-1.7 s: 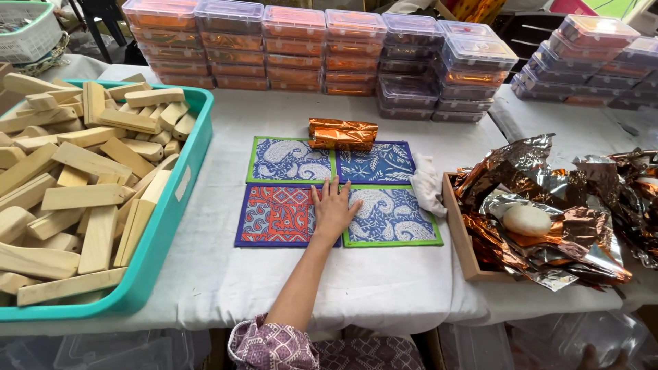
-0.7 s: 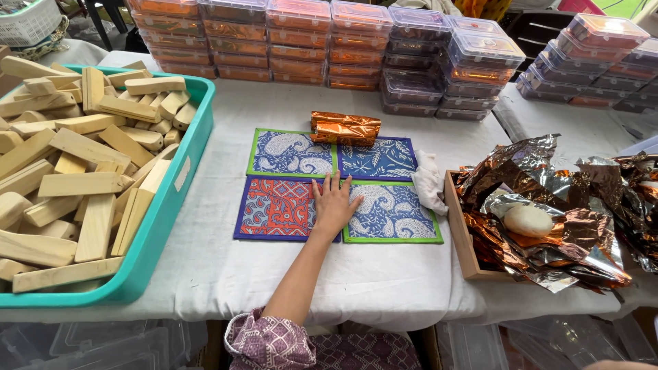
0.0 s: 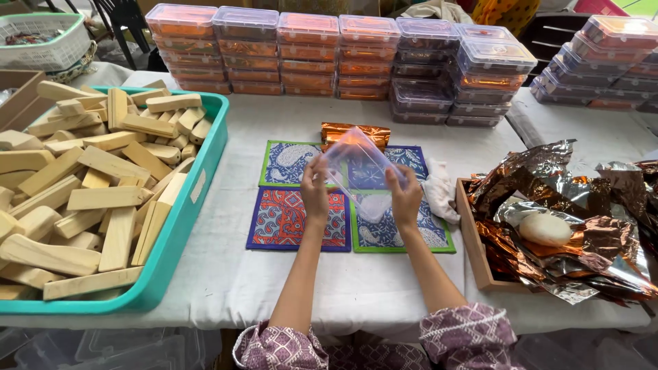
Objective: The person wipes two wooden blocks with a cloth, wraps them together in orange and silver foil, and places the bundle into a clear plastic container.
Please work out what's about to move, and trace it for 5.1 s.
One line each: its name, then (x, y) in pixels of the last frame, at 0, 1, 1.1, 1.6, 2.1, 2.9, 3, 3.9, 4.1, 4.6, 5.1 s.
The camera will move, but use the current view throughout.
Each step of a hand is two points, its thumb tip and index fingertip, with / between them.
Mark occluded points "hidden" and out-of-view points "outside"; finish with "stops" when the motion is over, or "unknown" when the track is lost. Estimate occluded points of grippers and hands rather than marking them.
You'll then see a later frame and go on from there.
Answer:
clear plastic container with hinged lid: (358, 173) (389, 173) (388, 174) (383, 177) (384, 171) (338, 165) (338, 164) (359, 185) (350, 173) (369, 170) (360, 189)
left hand: (309, 164)/(320, 152) (370, 184)/(370, 167) (369, 184)/(371, 169) (371, 186)/(371, 170) (345, 167)/(337, 148) (334, 163)/(297, 153) (332, 163)/(294, 154) (331, 178)/(345, 148) (319, 174)/(336, 148) (328, 164)/(337, 158) (327, 182)/(330, 172)
right hand: (388, 168)/(394, 163) (421, 170)/(419, 157) (421, 170)/(417, 159) (413, 172)/(406, 162) (415, 171)/(406, 160) (373, 183)/(385, 162) (365, 186)/(375, 168) (399, 177)/(402, 170) (416, 167)/(399, 170) (408, 173)/(406, 160) (405, 180)/(410, 166)

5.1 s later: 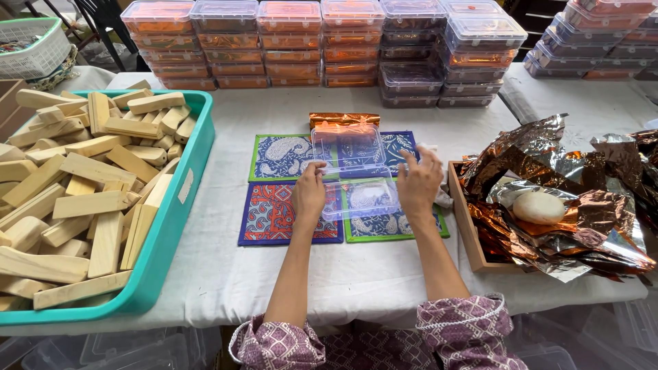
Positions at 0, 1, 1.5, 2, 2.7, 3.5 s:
white wiping cloth: (438, 180) (345, 190) (350, 189) (357, 187) (359, 193) (342, 202)
left hand: (319, 174)/(322, 164) (319, 172)/(318, 161) (320, 174)/(320, 162) (320, 172)/(318, 160) (318, 175)/(318, 160) (329, 163)/(313, 153)
right hand: (399, 167)/(403, 152) (357, 191)/(358, 190) (363, 198)/(359, 192) (337, 194)/(326, 188) (370, 200)/(363, 199) (349, 200)/(333, 198)

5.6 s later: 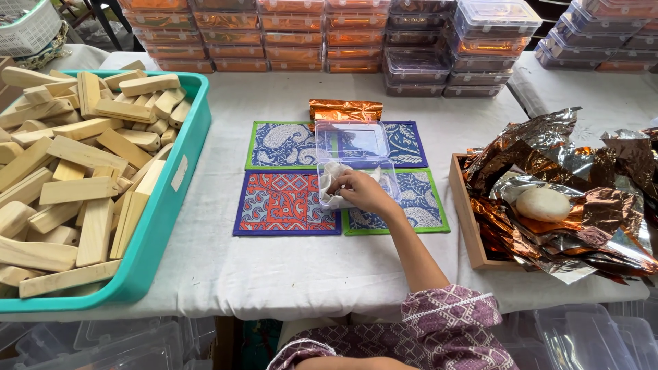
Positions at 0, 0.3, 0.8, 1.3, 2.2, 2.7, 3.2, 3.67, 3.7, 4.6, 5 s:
white wiping cloth: (337, 182) (336, 181) (336, 181) (337, 176) (354, 190) (341, 195) (358, 180) (352, 178) (356, 177) (336, 193) (430, 125)
right hand: (342, 192)/(330, 194) (339, 193)/(329, 194) (335, 194)/(328, 192) (340, 189)/(329, 176) (371, 191)/(365, 189) (331, 185)/(326, 186) (330, 190)/(324, 183) (352, 179)/(350, 173) (357, 178)/(355, 173) (335, 193)/(327, 189) (405, 138)/(410, 128)

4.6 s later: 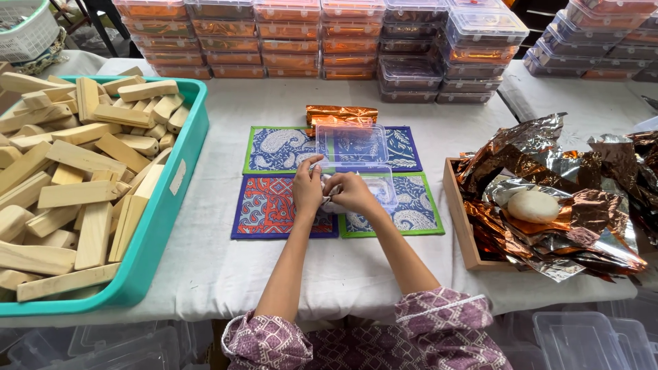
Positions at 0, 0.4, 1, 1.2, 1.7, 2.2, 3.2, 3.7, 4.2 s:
clear plastic container with hinged lid: (354, 172) (355, 172) (358, 170) (361, 168) (371, 158) (367, 161) (352, 169) stops
white wiping cloth: (334, 197) (427, 131) (441, 149) stops
orange foil-wrapped bundle: (340, 125) (340, 125) (340, 125) (340, 125) (340, 121) (341, 119) (363, 141) (359, 152) (349, 181)
left hand: (318, 166)/(321, 157) (319, 165)/(325, 158) (321, 166)/(318, 154) (312, 152)/(309, 145) (335, 136)/(331, 112) (334, 131)/(331, 113) (360, 155)/(337, 142) (353, 155)/(340, 137) (328, 168)/(322, 163)
right hand: (333, 197)/(326, 193) (404, 144)/(408, 133) (388, 161)/(395, 141) (394, 159)/(399, 138) (402, 152)/(408, 137) (397, 153)/(400, 139) (379, 145)/(376, 144) (378, 150)/(377, 144) (359, 178)/(356, 171)

